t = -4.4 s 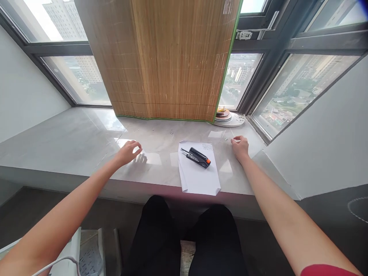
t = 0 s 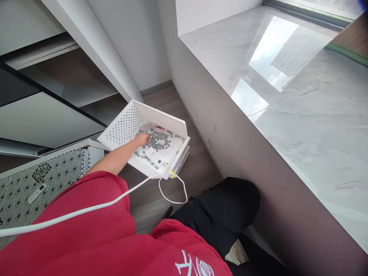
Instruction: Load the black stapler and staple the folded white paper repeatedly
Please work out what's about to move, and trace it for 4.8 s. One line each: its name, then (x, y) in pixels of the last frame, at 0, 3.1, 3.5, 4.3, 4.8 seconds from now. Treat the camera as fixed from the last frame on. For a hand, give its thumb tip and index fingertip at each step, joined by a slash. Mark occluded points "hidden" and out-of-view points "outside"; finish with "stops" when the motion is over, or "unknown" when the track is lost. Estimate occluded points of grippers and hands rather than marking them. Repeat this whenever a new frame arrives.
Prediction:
left hand: (149, 146)/(148, 141) outside outside outside outside

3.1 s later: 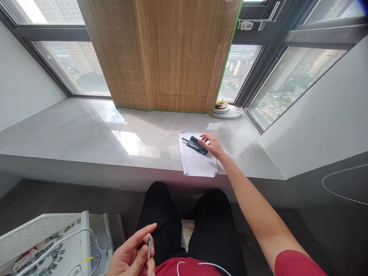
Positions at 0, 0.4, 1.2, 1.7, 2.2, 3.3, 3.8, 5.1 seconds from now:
black stapler: (197, 146) (201, 146) (205, 151) (205, 151) (205, 151) (208, 147) (221, 137) (219, 138)
strip of staples: (149, 247) (177, 198) (187, 147) (191, 148) hidden hidden hidden hidden
left hand: (154, 243)/(157, 221) (180, 195)/(182, 196) (190, 150)/(190, 148) (192, 151)/(191, 149) (188, 150)/(188, 148) (188, 139)/(187, 141) (181, 136)/(181, 136) (209, 153)/(211, 143)
right hand: (200, 140)/(200, 137) (201, 147)/(197, 142) (219, 143)/(216, 146) (220, 143)/(217, 146) (220, 143)/(218, 147) (208, 148)/(209, 142) (221, 138)/(220, 133) (220, 138)/(216, 132)

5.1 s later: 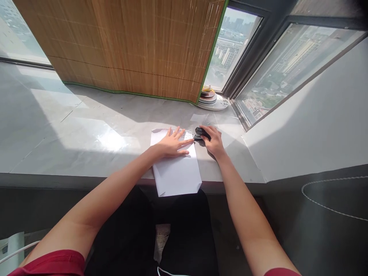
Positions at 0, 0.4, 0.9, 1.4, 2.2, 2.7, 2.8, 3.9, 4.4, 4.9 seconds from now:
black stapler: (202, 135) (202, 135) (202, 133) (201, 133) (199, 136) (210, 130) (212, 130) (183, 142) (186, 143) (182, 141)
folded white paper: (175, 163) (179, 162) (187, 161) stops
left hand: (189, 153)/(193, 141) (187, 148)/(193, 141) (190, 151)/(197, 144) (191, 151)/(197, 145) (191, 151)/(197, 145) (191, 151)/(197, 142) (191, 151)/(196, 140) (139, 128)/(128, 123) stops
right hand: (203, 136)/(199, 128) (203, 135)/(199, 127) (203, 134)/(198, 126) (203, 135)/(196, 128) (201, 136)/(193, 131) (211, 132)/(209, 123) (212, 132)/(211, 123) (186, 144)/(186, 141) (225, 140)/(223, 147) (185, 149)/(183, 137)

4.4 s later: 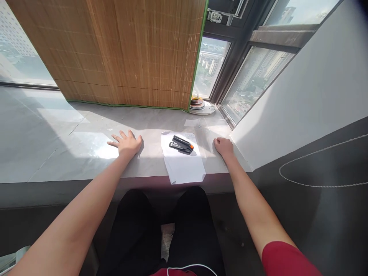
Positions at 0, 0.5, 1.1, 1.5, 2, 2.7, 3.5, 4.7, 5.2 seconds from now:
black stapler: (182, 145) (178, 143) (200, 141) (200, 141) (200, 141) (200, 141) (200, 141) (167, 138) (167, 139)
folded white paper: (183, 159) (183, 159) (183, 159) (183, 159) (202, 154) (147, 154) (135, 152) (166, 155) (164, 160)
left hand: (139, 135)/(128, 132) (138, 135)/(129, 132) (138, 135)/(129, 132) (137, 138)/(129, 134) (116, 145)/(112, 139) (101, 147)/(99, 138) unknown
right hand: (215, 140)/(214, 145) (181, 150)/(179, 139) (222, 139)/(221, 147) (222, 141)/(222, 146) (202, 133)/(197, 127) (150, 131)/(149, 126) (179, 132)/(179, 138) (168, 144)/(170, 141) (169, 143)/(170, 140)

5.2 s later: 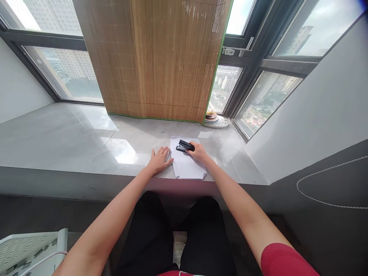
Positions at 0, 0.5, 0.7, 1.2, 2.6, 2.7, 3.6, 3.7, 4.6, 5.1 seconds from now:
black stapler: (185, 146) (186, 150) (187, 150) (186, 150) (178, 153) (178, 150) (183, 148) stops
left hand: (171, 158)/(170, 150) (172, 160)/(172, 152) (173, 160)/(172, 153) (165, 155)/(169, 149) (161, 149)/(164, 147) (161, 150)/(162, 148) (179, 156)/(177, 146) (182, 157)/(182, 147) (155, 154)/(150, 149) (155, 153)/(150, 149)
right hand: (186, 150)/(187, 148) (187, 154)/(186, 149) (191, 151)/(191, 145) (197, 150)/(196, 155) (185, 156)/(175, 156) (186, 154)/(177, 153) (174, 161)/(173, 155) (175, 160)/(174, 156) (203, 135)/(209, 132) (210, 150)/(211, 152)

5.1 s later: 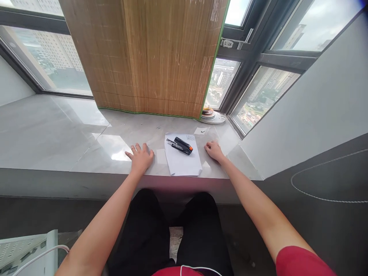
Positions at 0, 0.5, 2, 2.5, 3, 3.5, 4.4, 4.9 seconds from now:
black stapler: (182, 146) (182, 146) (183, 146) (184, 146) (184, 148) (186, 146) (186, 145) (207, 140)
small piece of staples: hidden (159, 129) (167, 142) (171, 146) hidden hidden hidden hidden
left hand: (150, 151)/(145, 146) (158, 134)/(162, 132) (168, 142)/(170, 140) (171, 146)/(172, 145) (172, 148)/(173, 147) (171, 146)/(172, 145) (174, 150)/(172, 140) (170, 148)/(170, 141)
right hand: (206, 147)/(207, 149) (206, 147)/(207, 150) (182, 150)/(182, 144) (182, 150)/(181, 144) (183, 150)/(181, 145) (184, 149)/(183, 144) (184, 148)/(184, 142) (209, 142)/(209, 136)

